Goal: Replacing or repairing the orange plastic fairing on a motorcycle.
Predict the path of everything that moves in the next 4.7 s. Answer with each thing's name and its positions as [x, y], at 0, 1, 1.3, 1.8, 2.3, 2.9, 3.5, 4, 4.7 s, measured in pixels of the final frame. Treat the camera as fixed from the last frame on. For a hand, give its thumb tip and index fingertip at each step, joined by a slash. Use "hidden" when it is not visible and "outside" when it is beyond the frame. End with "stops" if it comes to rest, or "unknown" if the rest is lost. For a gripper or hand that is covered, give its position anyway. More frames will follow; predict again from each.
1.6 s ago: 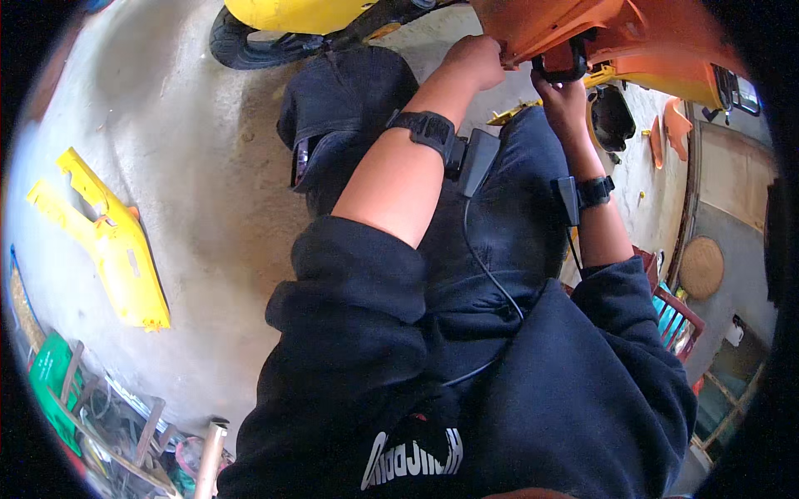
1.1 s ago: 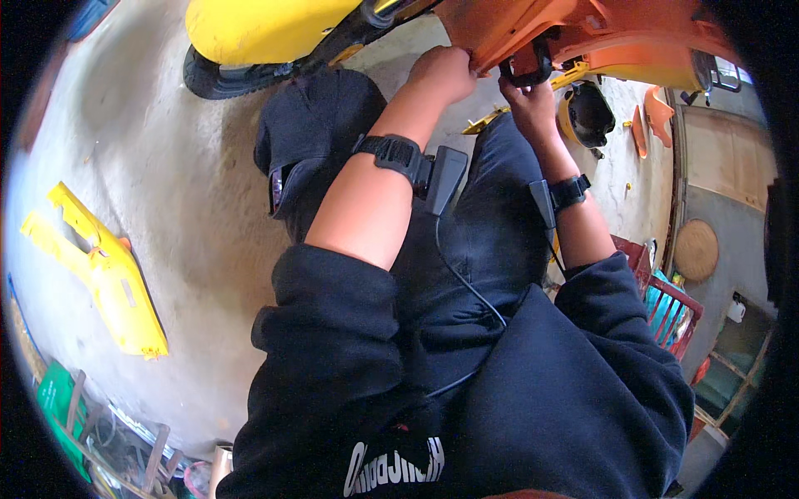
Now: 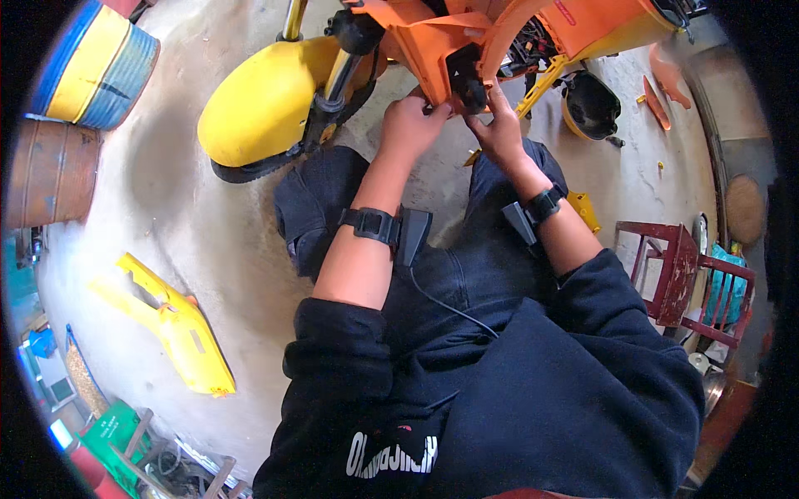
large curved orange leg-shield panel: [509, 25] [469, 27] [461, 12] outside outside [438, 7] outside outside outside
angular orange side fairing: [424, 44] [412, 47] [400, 47] [399, 45] [401, 39] [385, 52] [380, 55] [380, 50] [413, 54]
left hand: [449, 105]/[438, 99] [440, 108]/[426, 101] [437, 108]/[422, 104] [449, 107]/[424, 100] [447, 108]/[426, 101] [444, 111]/[426, 103] [445, 113]/[425, 104] [443, 117]/[427, 108] [451, 115]/[432, 96]
right hand: [468, 114]/[492, 71] [485, 104]/[493, 71] [484, 108]/[495, 68] [483, 109]/[492, 73] [485, 113]/[496, 74] [481, 124]/[497, 84] [468, 130]/[484, 84] [488, 104]/[489, 70] [489, 106]/[506, 73]

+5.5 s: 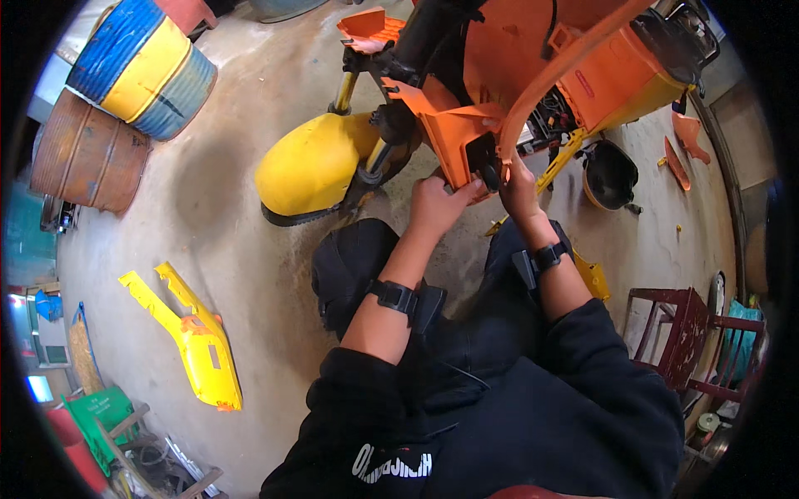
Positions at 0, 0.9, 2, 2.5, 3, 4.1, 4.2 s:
large curved orange leg-shield panel: [531, 56] [522, 70] [515, 100] [509, 122] [575, 98] [504, 135] [498, 125]
angular orange side fairing: [449, 131] [445, 129] [443, 129] [447, 125] [477, 137] [441, 128] [434, 126]
right hand: [500, 161]/[507, 136] [495, 170]/[494, 146] [478, 189]/[480, 152] [499, 191]/[497, 148] [520, 185]/[509, 163] [469, 182]/[491, 156] [469, 175]/[497, 145]

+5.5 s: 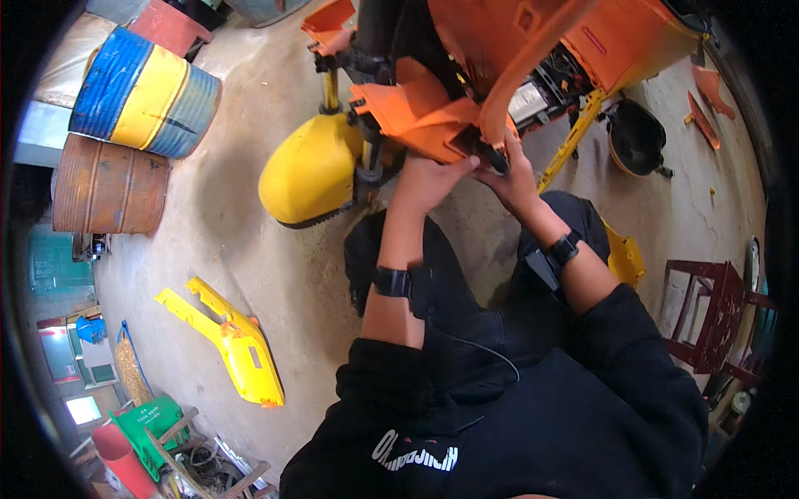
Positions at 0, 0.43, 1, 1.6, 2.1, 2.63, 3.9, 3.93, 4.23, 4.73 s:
large curved orange leg-shield panel: [509, 50] [500, 84] [453, 76] [497, 41] outside outside outside outside outside outside
angular orange side fairing: [418, 119] [422, 116] [405, 120] [421, 116] [448, 108] [458, 106] [442, 123] [443, 121] stops
left hand: [474, 162]/[462, 133] [468, 161]/[462, 134] [461, 161]/[455, 126] [467, 156]/[463, 128] [467, 155]/[472, 134] [477, 152]/[482, 125] [457, 133]/[392, 103] [458, 132]/[397, 97] [459, 131]/[418, 95] [456, 128]/[415, 98]
right hand: [470, 172]/[494, 124] [472, 170]/[502, 116] [469, 169]/[506, 116] [472, 171]/[504, 114] [434, 151]/[512, 70] [445, 148]/[503, 81] [481, 131]/[503, 84] [482, 132]/[502, 78] [483, 124]/[506, 77] [479, 121]/[501, 69]

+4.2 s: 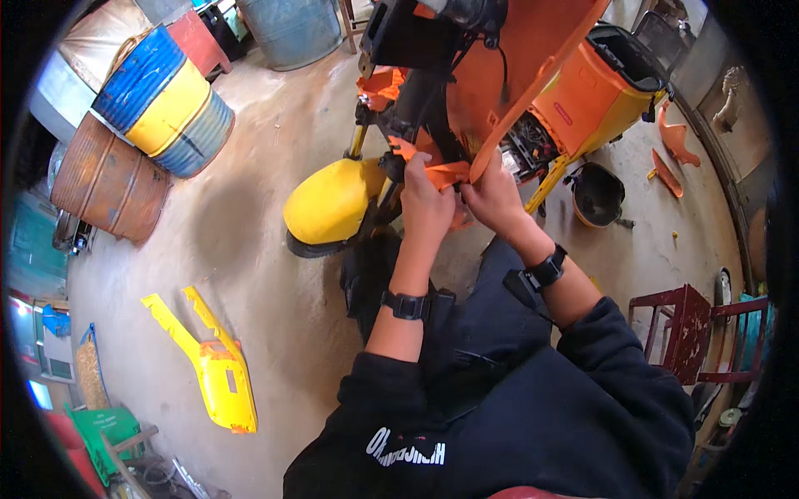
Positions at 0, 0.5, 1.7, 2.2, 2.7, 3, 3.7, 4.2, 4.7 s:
large curved orange leg-shield panel: [514, 69] [502, 86] [484, 136] [481, 164] [477, 173] [476, 172] [466, 148] [441, 144] [418, 128]
angular orange side fairing: [437, 171] [435, 171] [441, 218] [436, 211] [437, 211] [434, 211] [420, 177] [404, 174] [409, 178]
left hand: [447, 182]/[422, 154] [446, 180]/[420, 155] [455, 170]/[445, 162] [460, 171]/[441, 159] [461, 171]/[441, 158] [455, 172]/[436, 159] [457, 217]/[450, 201] [453, 213]/[449, 189] [439, 212]/[434, 188]
right hand: [465, 178]/[484, 144] [463, 176]/[481, 139] [463, 176]/[478, 138] [479, 185]/[471, 139] [473, 185]/[468, 136] [470, 185]/[469, 131] [492, 206]/[481, 180] [489, 202]/[474, 184] [494, 208]/[473, 186]

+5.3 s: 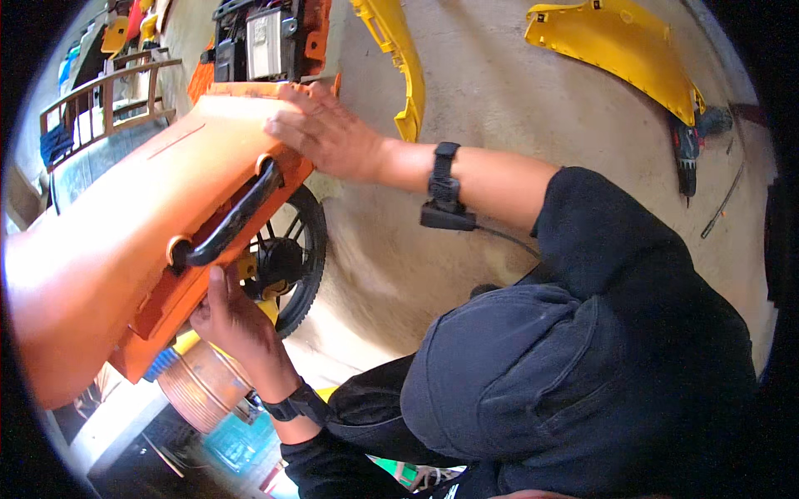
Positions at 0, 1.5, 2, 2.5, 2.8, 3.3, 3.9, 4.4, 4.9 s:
large curved orange leg-shield panel: [137, 212] [131, 228] [130, 193] [129, 216] [126, 212] [131, 241] [135, 237] [143, 229] [124, 264]
angular orange side fairing: [175, 299] [210, 270] [204, 275] [212, 267] [204, 264] [208, 280] [203, 296] [178, 333] [173, 298]
left hand: [214, 264]/[189, 249] [202, 268]/[199, 261] [187, 279]/[184, 269] [189, 268]/[176, 257] [190, 262]/[175, 245] [202, 275]/[186, 259] [196, 289]/[185, 285] [205, 274]/[198, 255] [216, 259]/[204, 243]
right hand: [313, 143]/[273, 124] [321, 130]/[316, 110] [307, 114]/[296, 102] [309, 109]/[298, 93] [309, 103]/[296, 90] [312, 118]/[296, 95] [301, 124]/[291, 106] [309, 98]/[298, 95] [240, 215]/[156, 179]

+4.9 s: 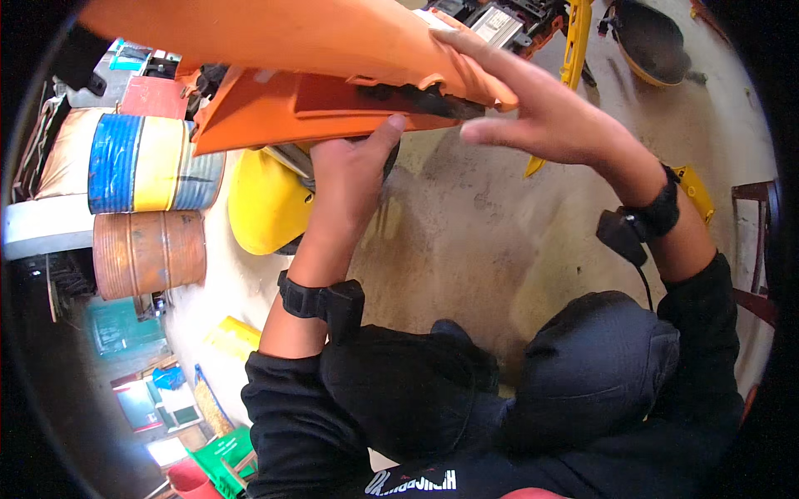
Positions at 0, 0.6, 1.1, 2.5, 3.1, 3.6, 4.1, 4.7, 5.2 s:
large curved orange leg-shield panel: [312, 35] [416, 40] [402, 43] [378, 51] [308, 35] [343, 34] [274, 30] outside outside
angular orange side fairing: [300, 112] [316, 85] [301, 92] [304, 98] [298, 100] [320, 121] [303, 123] [304, 92] [326, 72]
left hand: [403, 121]/[388, 101] [417, 115]/[404, 97] [411, 117]/[399, 92] [405, 132]/[385, 111] [380, 115]/[349, 95] [345, 125]/[309, 91] [388, 127]/[367, 90] [357, 99]/[344, 61] [373, 98]/[363, 55]
right hand: [475, 114]/[454, 29] [446, 116]/[438, 26] [424, 111]/[424, 15] [419, 63]/[400, 7] [453, 75]/[426, 24] [500, 114]/[484, 84] [498, 80]/[485, 60] [381, 109]/outside [364, 85]/outside

